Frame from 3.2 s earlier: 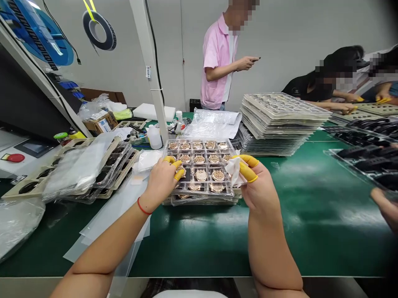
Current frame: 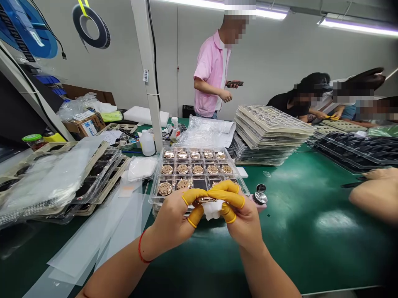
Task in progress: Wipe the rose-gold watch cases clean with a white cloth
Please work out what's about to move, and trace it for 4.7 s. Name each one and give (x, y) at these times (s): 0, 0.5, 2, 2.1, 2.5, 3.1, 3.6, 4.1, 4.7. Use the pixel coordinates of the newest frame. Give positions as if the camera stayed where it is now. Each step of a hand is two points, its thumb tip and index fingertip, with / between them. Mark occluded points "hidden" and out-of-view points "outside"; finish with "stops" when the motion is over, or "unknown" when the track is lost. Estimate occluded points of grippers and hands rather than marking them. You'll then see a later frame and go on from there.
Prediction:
white cloth: (212, 209) (216, 226) hidden hidden (213, 219) (224, 213) (209, 208) (247, 199) (217, 222)
rose-gold watch case: (206, 199) (205, 212) (200, 236) (200, 233) (202, 217) (204, 197) (209, 202) (215, 207) (204, 210)
left hand: (201, 205)/(207, 197) (202, 206)/(211, 204) (204, 228)/(197, 231) (202, 222)/(198, 226) (206, 211)/(207, 207) (210, 205)/(213, 194) (198, 203)/(202, 206) (211, 213)/(213, 207) (200, 207)/(209, 201)
right hand: (218, 204)/(210, 195) (213, 214)/(209, 214) (209, 239)/(204, 243) (208, 234)/(202, 240) (218, 210)/(207, 211) (219, 196)/(213, 188) (214, 201)/(210, 205) (239, 188)/(229, 194) (216, 207)/(209, 207)

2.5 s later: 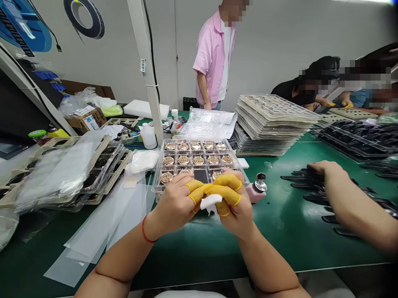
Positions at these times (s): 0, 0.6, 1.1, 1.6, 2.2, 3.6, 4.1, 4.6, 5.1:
white cloth: (211, 203) (222, 198) (208, 193) (245, 184) (214, 205) (208, 195) (225, 190) (209, 195) (215, 194)
rose-gold watch case: (201, 201) (203, 184) (208, 188) (213, 192) (203, 194) (204, 181) (198, 180) (204, 178) (205, 179)
left hand: (205, 196)/(206, 193) (208, 191)/(211, 181) (197, 189)/(201, 192) (209, 197)/(211, 192) (199, 192)/(208, 187) (201, 193)/(196, 206) (194, 176)/(198, 191) (204, 184)/(199, 197) (202, 181)/(204, 183)
right hand: (216, 195)/(206, 196) (217, 183)/(212, 176) (213, 187)/(209, 190) (237, 174)/(227, 181) (214, 192)/(207, 192) (211, 186)/(204, 191) (223, 175)/(215, 176) (205, 189)/(203, 181) (216, 183)/(207, 179)

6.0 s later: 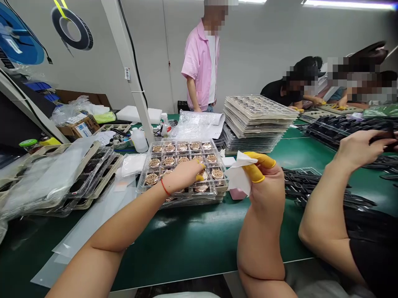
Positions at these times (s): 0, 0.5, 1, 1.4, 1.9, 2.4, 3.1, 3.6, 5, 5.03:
white cloth: (240, 173) (188, 183) (187, 179) (205, 184) (194, 184) (182, 184) (180, 203) (182, 218) (201, 184) (194, 188)
rose-gold watch case: (201, 175) (199, 177) (195, 181) (191, 184) (192, 198) (178, 181) (178, 196) (177, 208) (180, 178) (179, 178)
left hand: (199, 176)/(201, 173) (182, 181)/(184, 184) (178, 187)/(179, 196) (186, 188)/(191, 186) (181, 193)/(192, 189) (177, 185)/(182, 179) (178, 190)/(183, 187) (171, 201)/(181, 204) (176, 178)/(184, 167) (176, 178)/(183, 167)
right hand: (242, 159)/(243, 156) (189, 176)/(184, 169) (189, 170)/(191, 179) (199, 173)/(194, 174) (173, 185)/(174, 183) (183, 183)/(178, 181) (177, 196)/(187, 192) (179, 217)/(184, 211) (194, 168)/(195, 166) (189, 173)/(191, 169)

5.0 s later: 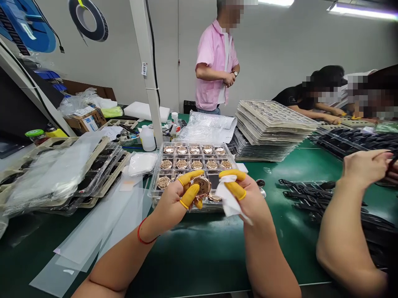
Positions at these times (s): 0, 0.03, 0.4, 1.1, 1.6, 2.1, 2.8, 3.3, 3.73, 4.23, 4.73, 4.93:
white cloth: (229, 197) (221, 200) (214, 197) (207, 197) (213, 194) (226, 196) (215, 200) (227, 203) (211, 200) (203, 223) (223, 251) (222, 250)
rose-gold watch case: (201, 186) (201, 186) (202, 187) (203, 190) (204, 192) (198, 186) (205, 197) (208, 197) (199, 195) (193, 212) (198, 235) (197, 235)
left hand: (200, 187)/(205, 175) (201, 187)/(205, 174) (207, 201)/(208, 177) (211, 206)/(209, 197) (209, 203)/(214, 190) (200, 190)/(206, 179) (200, 196)/(202, 196) (208, 199)/(213, 193) (198, 190)/(203, 187) (196, 208)/(205, 208) (198, 222)/(205, 234) (202, 230)/(206, 235)
right hand: (222, 179)/(219, 174) (217, 183)/(215, 177) (208, 188)/(203, 188) (197, 199)/(196, 189) (210, 187)/(208, 198) (221, 182)/(218, 183) (213, 188)/(205, 192) (218, 190)/(210, 190) (209, 191)/(204, 194) (198, 220)/(201, 218) (212, 242)/(207, 246) (216, 241)/(205, 245)

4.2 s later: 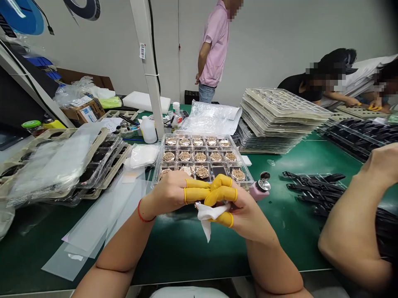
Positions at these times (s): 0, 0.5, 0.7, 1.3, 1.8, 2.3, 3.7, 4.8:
white cloth: (209, 217) (232, 247) (232, 247) (253, 183) (307, 183) (270, 174) (216, 183) (216, 178)
rose-gold watch case: (199, 205) (204, 229) (204, 229) (221, 187) (221, 171) hidden hidden hidden
left hand: (202, 201)/(211, 201) (204, 217)/(211, 228) (209, 225)/(212, 229) (225, 193)/(226, 196) (229, 166)/(229, 166) (234, 171)/(236, 171) (214, 187)/(208, 194) (214, 185)/(211, 194)
right hand: (204, 213)/(207, 212) (221, 238)/(216, 241) (225, 236)/(214, 241) (266, 173)/(250, 174) (316, 165)/(305, 160) (270, 169)/(267, 164) (217, 178)/(211, 178) (218, 170)/(214, 172)

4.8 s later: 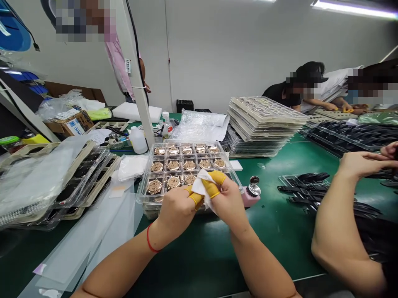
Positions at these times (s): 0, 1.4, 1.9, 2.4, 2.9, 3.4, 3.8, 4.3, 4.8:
white cloth: (203, 187) (204, 209) (199, 220) (213, 247) (217, 213) (209, 207) (206, 202) (207, 208) (215, 207)
rose-gold watch case: hidden (194, 200) (199, 206) (191, 239) (195, 204) (193, 193) (194, 194) (192, 200) (192, 201)
left hand: (201, 195)/(199, 204) (191, 201)/(194, 198) (189, 202)/(198, 198) (184, 226)/(198, 230) (198, 220)/(196, 218) (193, 205)/(189, 228) (191, 203)/(194, 211) (194, 207)/(193, 196) (190, 201)/(191, 194)
right hand: (205, 179)/(201, 181) (203, 202)/(193, 192) (191, 217)/(194, 208) (202, 253)/(193, 244) (202, 207)/(199, 213) (203, 187)/(199, 190) (196, 203)/(196, 197) (204, 202)/(198, 202) (219, 199)/(206, 193)

